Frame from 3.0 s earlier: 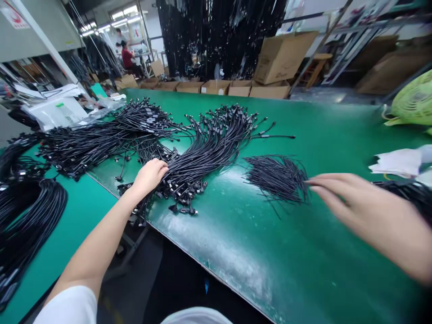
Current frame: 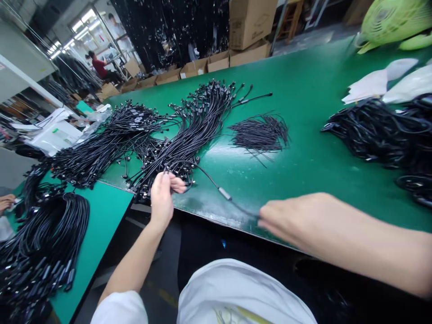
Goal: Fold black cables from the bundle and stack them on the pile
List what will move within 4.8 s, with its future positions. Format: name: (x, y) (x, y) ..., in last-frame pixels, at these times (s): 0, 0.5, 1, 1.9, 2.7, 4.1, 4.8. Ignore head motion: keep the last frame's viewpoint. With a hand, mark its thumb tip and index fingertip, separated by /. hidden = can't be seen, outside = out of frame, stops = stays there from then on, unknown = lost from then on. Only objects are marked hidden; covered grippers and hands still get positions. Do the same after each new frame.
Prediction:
black cable: (209, 178) (222, 186) (228, 185) (243, 197) (250, 211) (249, 208) (229, 184)
left hand: (172, 175)/(176, 179) (204, 181)/(210, 186) (209, 182)/(222, 193) (249, 224)/(251, 222) (248, 209)/(256, 224) (244, 205)/(247, 215) (228, 183)/(233, 192)
right hand: (260, 217)/(280, 228) (227, 180)/(231, 170) (233, 176)/(238, 182) (229, 180)/(233, 179) (241, 168)/(249, 175) (251, 209)/(257, 213) (305, 135)/(306, 138)

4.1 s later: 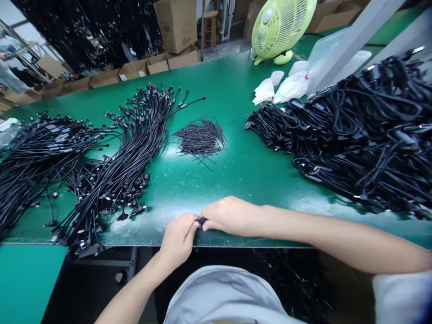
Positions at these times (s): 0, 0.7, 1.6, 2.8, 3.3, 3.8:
black cable: (201, 221) (177, 204) (182, 209) (174, 220) (183, 219) (181, 240)
black twist tie: hidden (226, 138) (187, 215) hidden hidden hidden
left hand: (196, 220)/(201, 228) (175, 203)/(183, 210) (178, 212)/(187, 204) (175, 228)/(189, 223) (185, 245)/(205, 253) (177, 230)/(193, 210)
right hand: (203, 222)/(209, 223) (232, 137)/(234, 139) (196, 217)/(194, 218) unknown

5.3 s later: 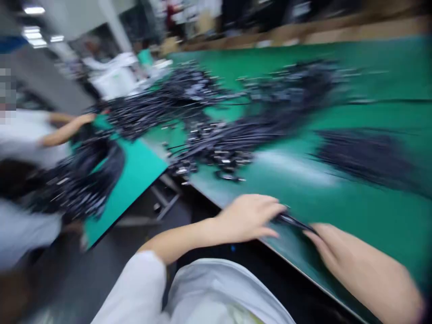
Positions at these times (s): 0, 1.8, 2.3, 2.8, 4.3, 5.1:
black cable: hidden hidden (356, 97) (354, 286) (291, 180) (323, 214)
left hand: (279, 237)/(280, 211) (214, 114)/(211, 118) unknown

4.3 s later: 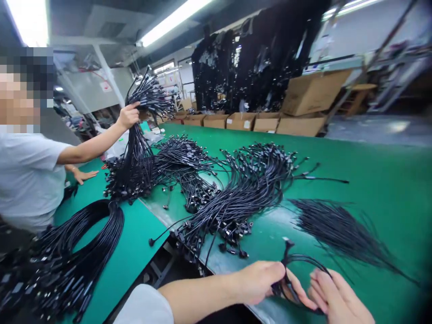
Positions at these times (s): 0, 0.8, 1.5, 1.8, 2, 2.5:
black cable: (302, 279) outside outside outside outside (353, 321)
left hand: (281, 259)/(297, 287) outside/(337, 320) outside outside outside outside

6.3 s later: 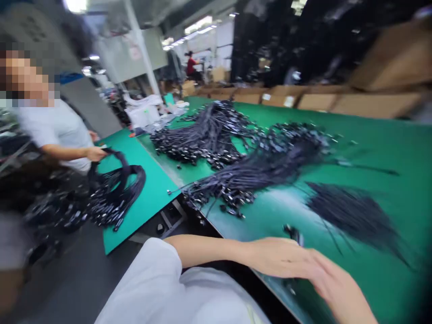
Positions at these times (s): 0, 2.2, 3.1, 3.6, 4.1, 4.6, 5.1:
black cable: hidden hidden (300, 126) (277, 221) (283, 193) (308, 206) (296, 202)
left hand: (314, 266)/(318, 285) (238, 171)/(236, 169) (220, 164)/(225, 163) (269, 208)/(275, 209) (246, 179)/(259, 187) (283, 191)/(288, 198) (249, 181)/(256, 185)

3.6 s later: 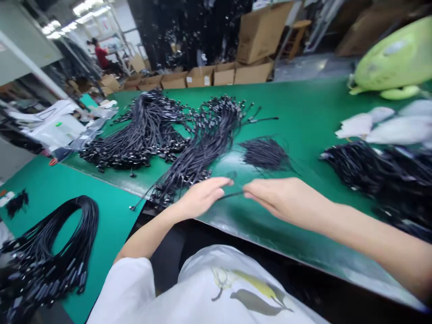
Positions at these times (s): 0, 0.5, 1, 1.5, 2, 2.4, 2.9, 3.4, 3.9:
black cable: (232, 194) (228, 167) (247, 171) (238, 171) (250, 181) (257, 191) (256, 202) (266, 217) (271, 226)
left hand: (222, 188)/(227, 186) (197, 168)/(210, 171) (227, 167)/(233, 171) (201, 168)/(207, 170) (234, 182)/(237, 183) (251, 187)/(254, 195) (258, 212)/(255, 217) (268, 211)/(270, 226) (283, 224)/(278, 235)
right hand: (249, 195)/(249, 197) (313, 179)/(302, 179) (273, 217)/(281, 226) (345, 182)/(333, 191) (278, 219)/(286, 229) (276, 181)/(267, 187) (259, 190)/(254, 190) (259, 187)/(256, 187) (269, 187)/(261, 199)

